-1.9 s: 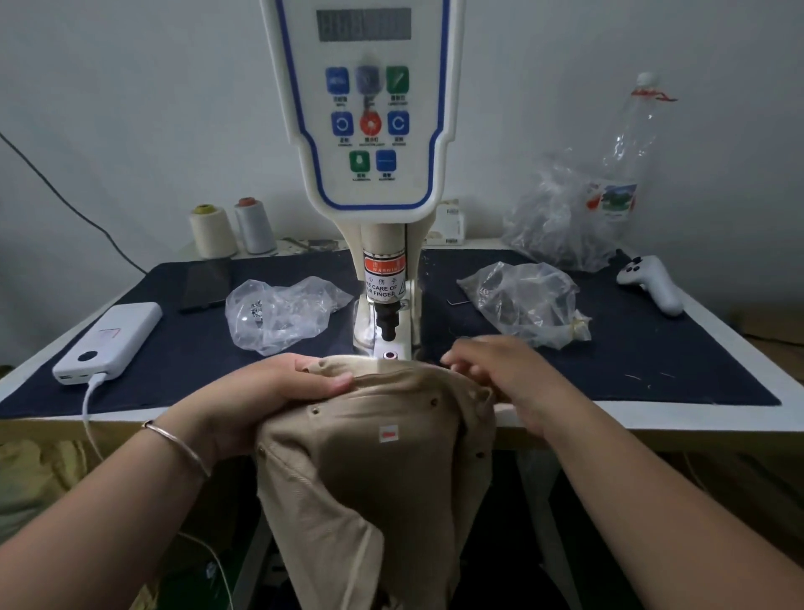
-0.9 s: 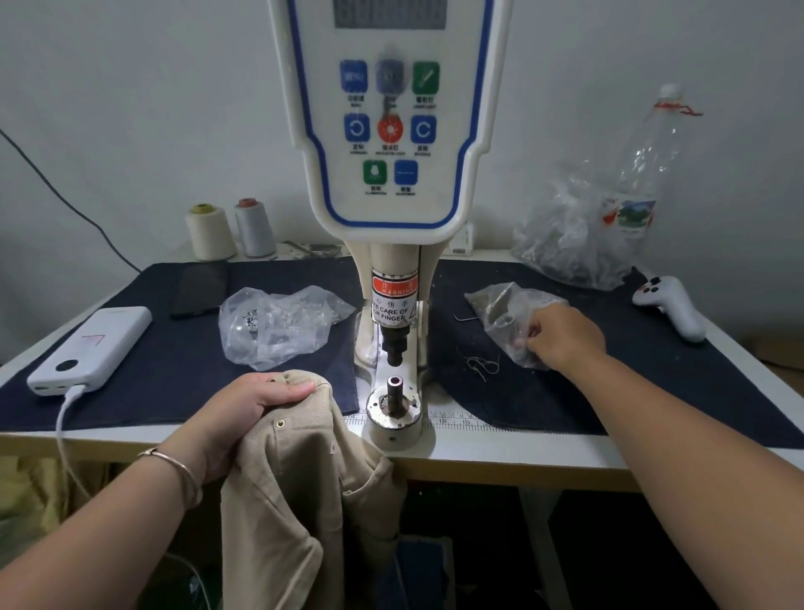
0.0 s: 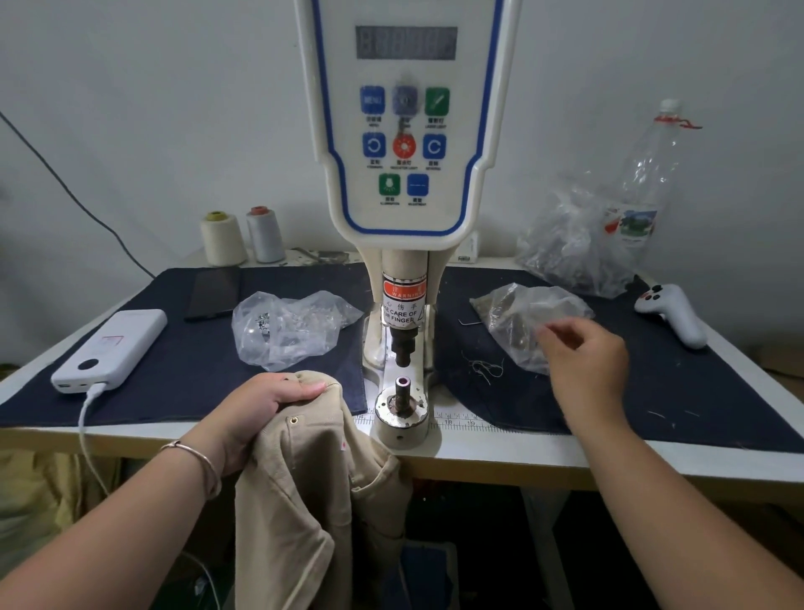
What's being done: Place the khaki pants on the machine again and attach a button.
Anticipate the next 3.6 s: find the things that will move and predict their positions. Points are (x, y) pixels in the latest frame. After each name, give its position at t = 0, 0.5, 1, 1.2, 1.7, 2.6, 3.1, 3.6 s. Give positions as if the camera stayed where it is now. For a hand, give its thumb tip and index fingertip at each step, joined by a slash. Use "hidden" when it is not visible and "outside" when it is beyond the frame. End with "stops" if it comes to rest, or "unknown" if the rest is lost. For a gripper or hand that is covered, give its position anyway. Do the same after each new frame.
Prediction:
khaki pants: (319, 493) (317, 499) (318, 501) (318, 501) (318, 502) (318, 505) (301, 512) (298, 504)
left hand: (324, 389)/(331, 402) (324, 387)/(332, 399) (323, 390)/(331, 400) (325, 389)/(330, 401) (323, 388)/(331, 400) (324, 388)/(331, 400) (322, 399)/(331, 404) (312, 389)/(310, 388)
right hand: (536, 326)/(535, 330) (404, 378)/(408, 380) (400, 374)/(403, 376) (406, 374)/(404, 375) (407, 373)/(403, 371) (405, 376)/(394, 372) (309, 404)/(299, 410) (275, 331)/(277, 316)

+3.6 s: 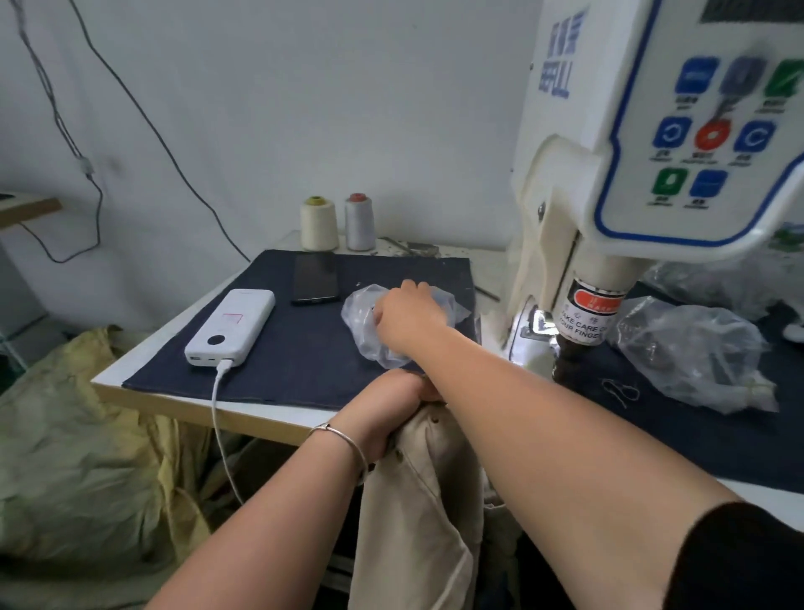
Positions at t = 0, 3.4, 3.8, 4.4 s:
khaki pants: (421, 509) hidden (426, 530) (441, 514)
right hand: (387, 324)/(385, 308) (376, 304)/(376, 304) (405, 374)/(399, 375) (561, 376)/(561, 380)

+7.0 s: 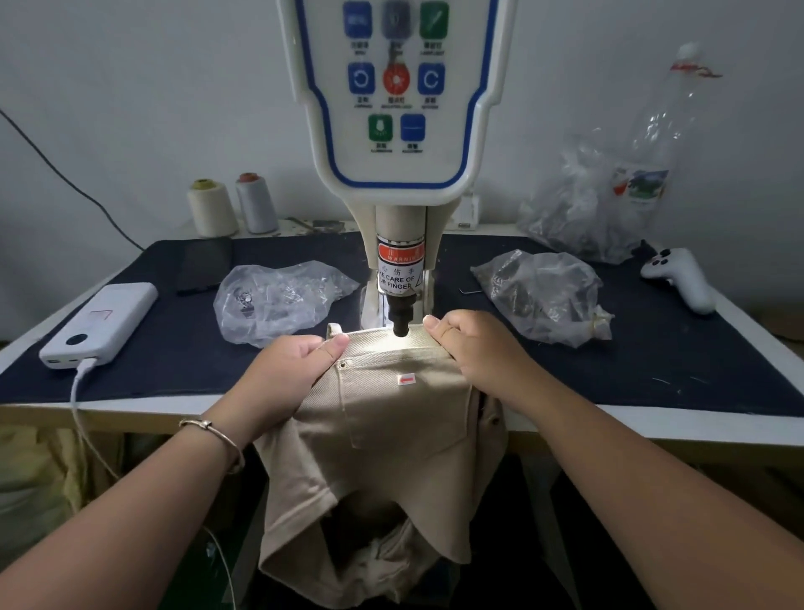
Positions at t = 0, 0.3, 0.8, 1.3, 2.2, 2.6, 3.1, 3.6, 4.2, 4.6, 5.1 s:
khaki pants: (381, 453) (378, 451) (403, 473) (487, 533) (476, 552) (443, 511) (404, 461) (401, 465) (400, 456) (399, 456) (400, 463)
left hand: (347, 331)/(320, 378) (356, 339)/(356, 364) (333, 330)/(322, 374) (456, 506)/(438, 485) (430, 546)/(394, 526) (393, 391)/(387, 418) (365, 342)/(350, 372) (365, 352)/(362, 374) (366, 344)/(364, 368) (366, 349)/(363, 376) (367, 351)/(367, 375)
right hand: (422, 316)/(455, 347) (436, 339)/(420, 324) (432, 382)/(416, 371) (432, 454)/(441, 454) (499, 474)/(514, 483) (462, 376)/(463, 391) (425, 339)/(424, 352) (428, 353)/(428, 365) stops

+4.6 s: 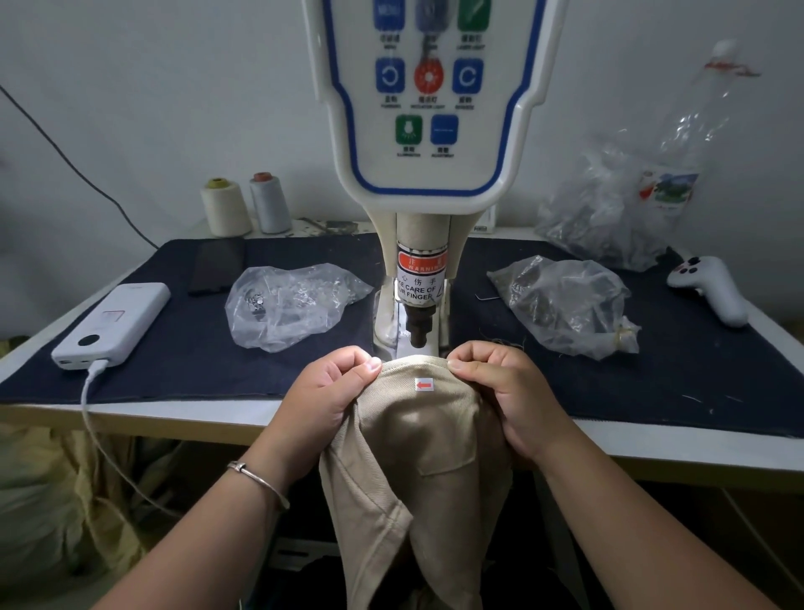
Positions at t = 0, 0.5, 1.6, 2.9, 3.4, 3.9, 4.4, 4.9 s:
khaki pants: (415, 473) (415, 479) (415, 477) outside outside outside (468, 605) (331, 450)
small metal button cap: hidden hidden (418, 363) (428, 561) outside hidden hidden hidden
left hand: (381, 358)/(378, 387) (382, 360)/(382, 386) (380, 360)/(379, 388) (443, 486)/(443, 550) (381, 590)/(427, 569) (260, 539)/(323, 463) (416, 547)/(424, 499) (321, 341)/(330, 357)
right hand: (448, 365)/(443, 375) (446, 366)/(444, 373) (460, 368)/(483, 366) (514, 531)/(528, 535) outside/(594, 415) (591, 565)/(536, 531) (491, 393)/(504, 396) (542, 324)/(567, 309)

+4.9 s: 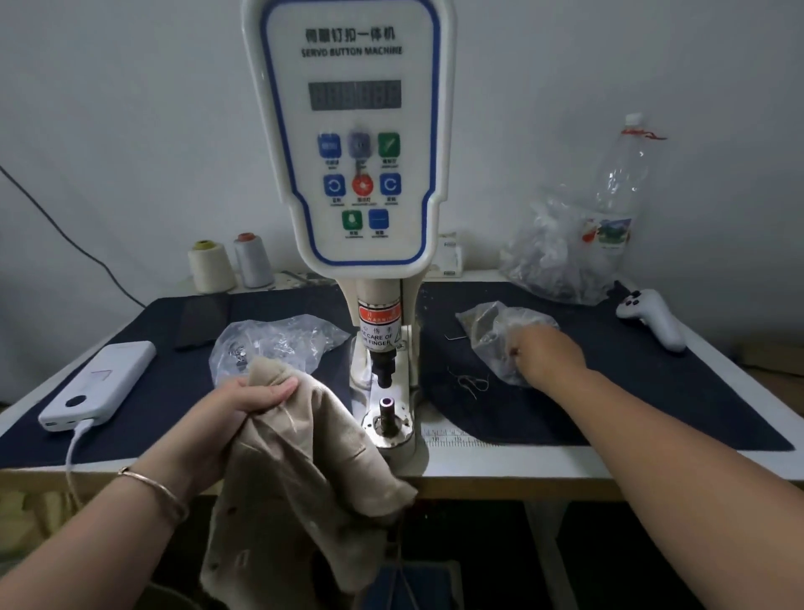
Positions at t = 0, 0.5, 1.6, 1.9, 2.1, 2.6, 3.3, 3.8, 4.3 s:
khaki pants: (308, 491) (319, 496) (322, 500) stops
small metal button cap: hidden hidden hidden hidden hidden (468, 384) (391, 387) (385, 388) (385, 387)
left hand: (297, 388)/(305, 402) (316, 394)/(323, 412) stops
right hand: (504, 359)/(527, 344) (511, 359)/(514, 335) (516, 353)/(517, 351) (520, 351)/(520, 360) (532, 349)/(534, 358) (471, 387)/(470, 378) (394, 393)/(391, 386) (393, 393)/(388, 381) (406, 395)/(401, 378)

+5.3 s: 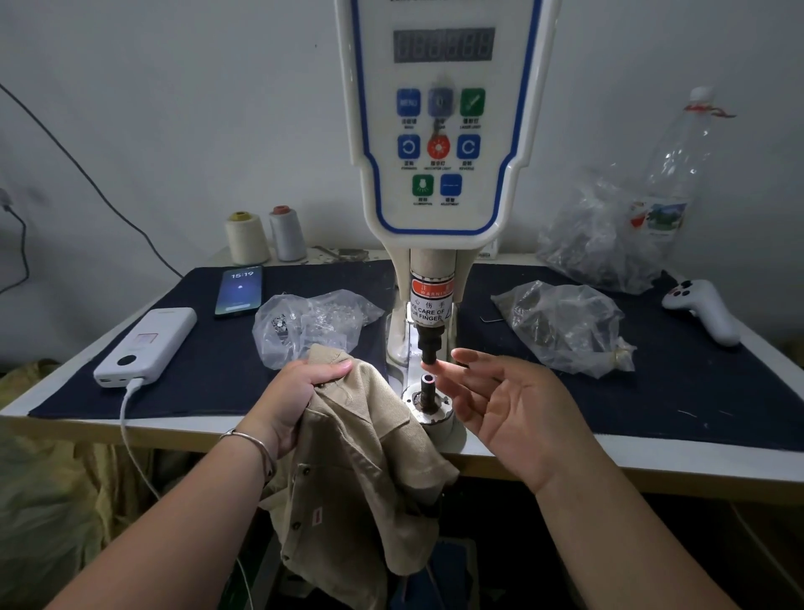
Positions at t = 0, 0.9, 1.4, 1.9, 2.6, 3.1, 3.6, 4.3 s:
khaki pants: (359, 475) (340, 482) (338, 482) (335, 483) (334, 481) (333, 483) (345, 515) (359, 473)
left hand: (352, 366)/(361, 379) (329, 368)/(330, 368) unknown
right hand: (468, 368)/(453, 354) (291, 320)/(292, 308) (294, 319)/(294, 301) (303, 315)/(305, 300) (302, 319)/(303, 301) (299, 304)/(296, 290) (276, 351)/(272, 348) (425, 368)/(433, 370)

